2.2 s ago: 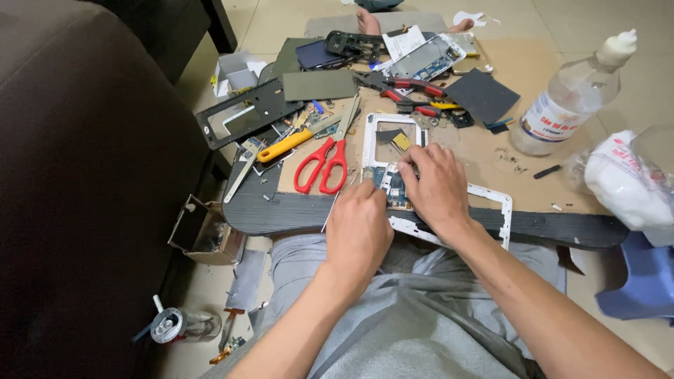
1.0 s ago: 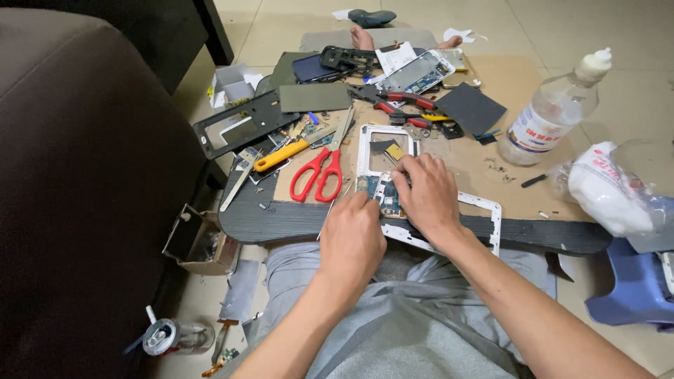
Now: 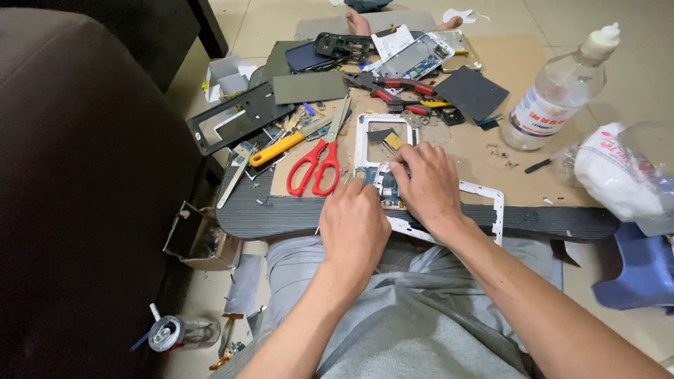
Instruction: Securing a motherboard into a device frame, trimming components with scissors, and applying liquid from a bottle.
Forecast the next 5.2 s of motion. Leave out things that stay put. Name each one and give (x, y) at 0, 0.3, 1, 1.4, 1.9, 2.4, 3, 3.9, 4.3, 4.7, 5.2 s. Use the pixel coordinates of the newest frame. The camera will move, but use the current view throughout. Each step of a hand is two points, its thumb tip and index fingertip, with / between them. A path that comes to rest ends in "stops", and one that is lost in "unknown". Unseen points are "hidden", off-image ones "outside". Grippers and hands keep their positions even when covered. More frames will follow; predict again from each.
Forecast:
large white plastic tablet frame: (439, 204) (441, 204) (440, 204) (442, 203) (440, 203) (440, 203) (440, 202) (439, 200) (444, 194) (456, 192) (461, 184)
left hand: (370, 202)/(371, 201) (373, 204)/(371, 203) (369, 205)/(371, 204) (372, 205)/(374, 203) (373, 195)/(374, 196) (376, 191)/(372, 191) (372, 179)/(367, 181) (372, 180)/(367, 179) (371, 200)/(366, 201) (370, 186)/(366, 177) (375, 192)/(374, 186)
right hand: (393, 165)/(398, 165) (394, 164)/(401, 163) (393, 164)/(399, 163) (396, 163)/(400, 163) (394, 163)/(399, 163) (395, 161)/(398, 164) (393, 162)/(397, 165) (393, 161)/(398, 163) (398, 155)/(403, 158) (408, 144)/(420, 148) (410, 144)/(417, 147)

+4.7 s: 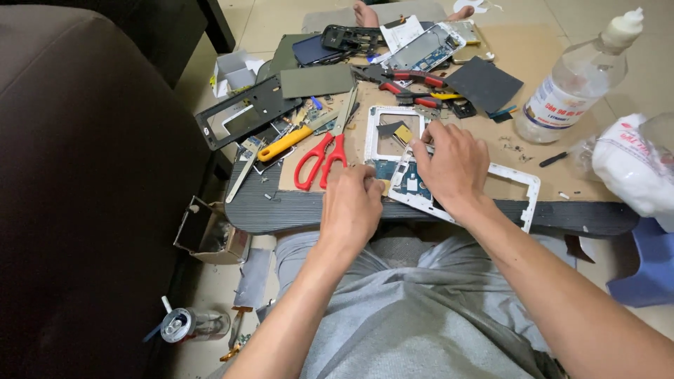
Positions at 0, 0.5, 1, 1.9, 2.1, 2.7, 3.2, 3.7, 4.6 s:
large white plastic tablet frame: (464, 188) (470, 180) (470, 173) (464, 172) (460, 172) (461, 158) (445, 114) (465, 125) (449, 121)
left hand: (376, 184)/(372, 174) (381, 190)/(380, 184) (383, 187)/(384, 181) (378, 184)/(380, 180) (376, 180)/(380, 175) (381, 177)/(384, 174) (373, 168)/(376, 166) (387, 171)/(381, 165) (389, 179)/(402, 165)
right hand: (414, 140)/(427, 144) (417, 140)/(424, 143) (413, 139)/(419, 138) (406, 139)/(411, 142) (401, 141)/(408, 141) (392, 130)/(401, 134) (466, 179)/(447, 196) (409, 172)/(401, 161) (440, 150)/(444, 152)

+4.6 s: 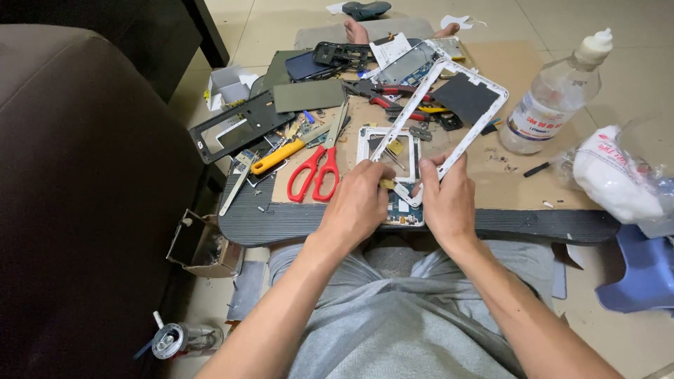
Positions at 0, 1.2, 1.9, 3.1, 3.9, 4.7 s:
left hand: (379, 189)/(392, 175) (386, 187)/(389, 181) (383, 189)/(388, 184) (395, 194)/(397, 191) (397, 196)/(402, 199) (391, 187)/(391, 192)

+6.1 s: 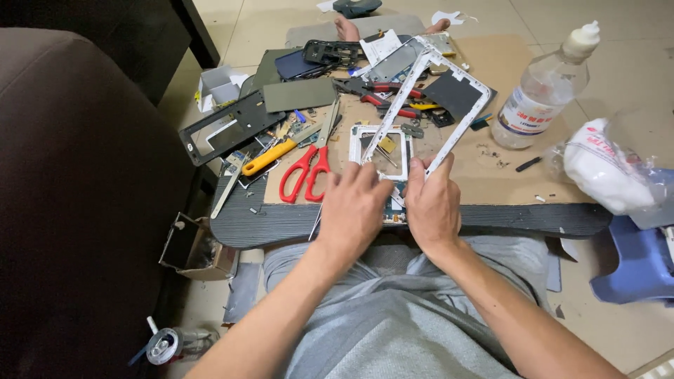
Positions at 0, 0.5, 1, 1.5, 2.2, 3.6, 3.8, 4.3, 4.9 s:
left hand: (379, 186)/(385, 190) (385, 189)/(388, 197) (388, 192)/(391, 197) (383, 184)/(383, 185) (381, 183)/(386, 189) (386, 190)/(388, 195) (378, 180)/(379, 181) (381, 182)/(384, 187) (371, 179)/(370, 181)

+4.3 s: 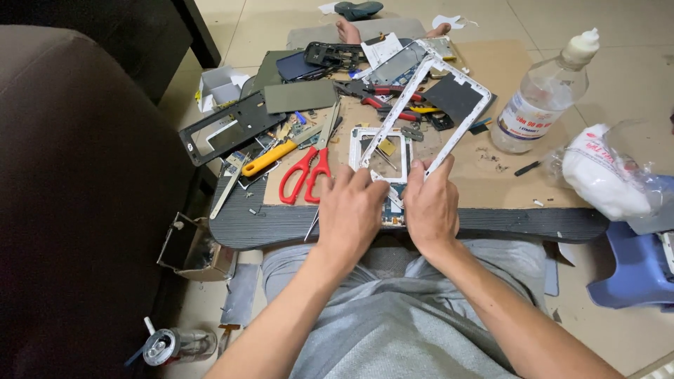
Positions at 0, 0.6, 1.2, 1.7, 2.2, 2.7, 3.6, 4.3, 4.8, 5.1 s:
left hand: (382, 185)/(385, 190) (372, 181)/(371, 183) (378, 178)/(379, 177) (378, 176)/(377, 176) (375, 173)/(375, 173) (386, 177)/(387, 178) (390, 179)/(392, 181) (380, 174)/(380, 174) (380, 175)/(379, 175) (390, 186)/(388, 185)

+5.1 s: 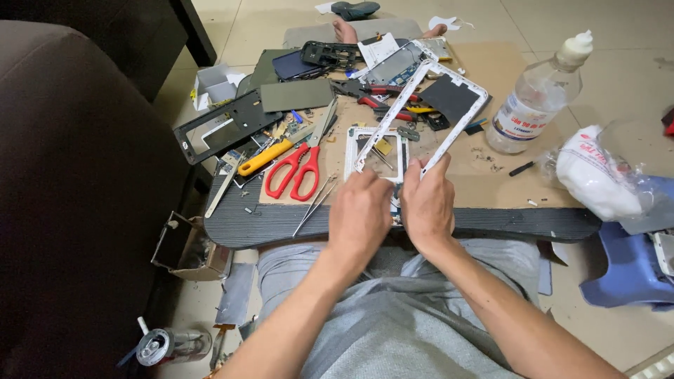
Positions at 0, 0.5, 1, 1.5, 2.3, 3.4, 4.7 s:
left hand: (385, 187)/(382, 186) (385, 193)/(384, 193) (377, 196)/(381, 192) (375, 189)/(374, 188) (361, 181)/(361, 181) (371, 187)/(369, 185) (355, 180)/(357, 174)

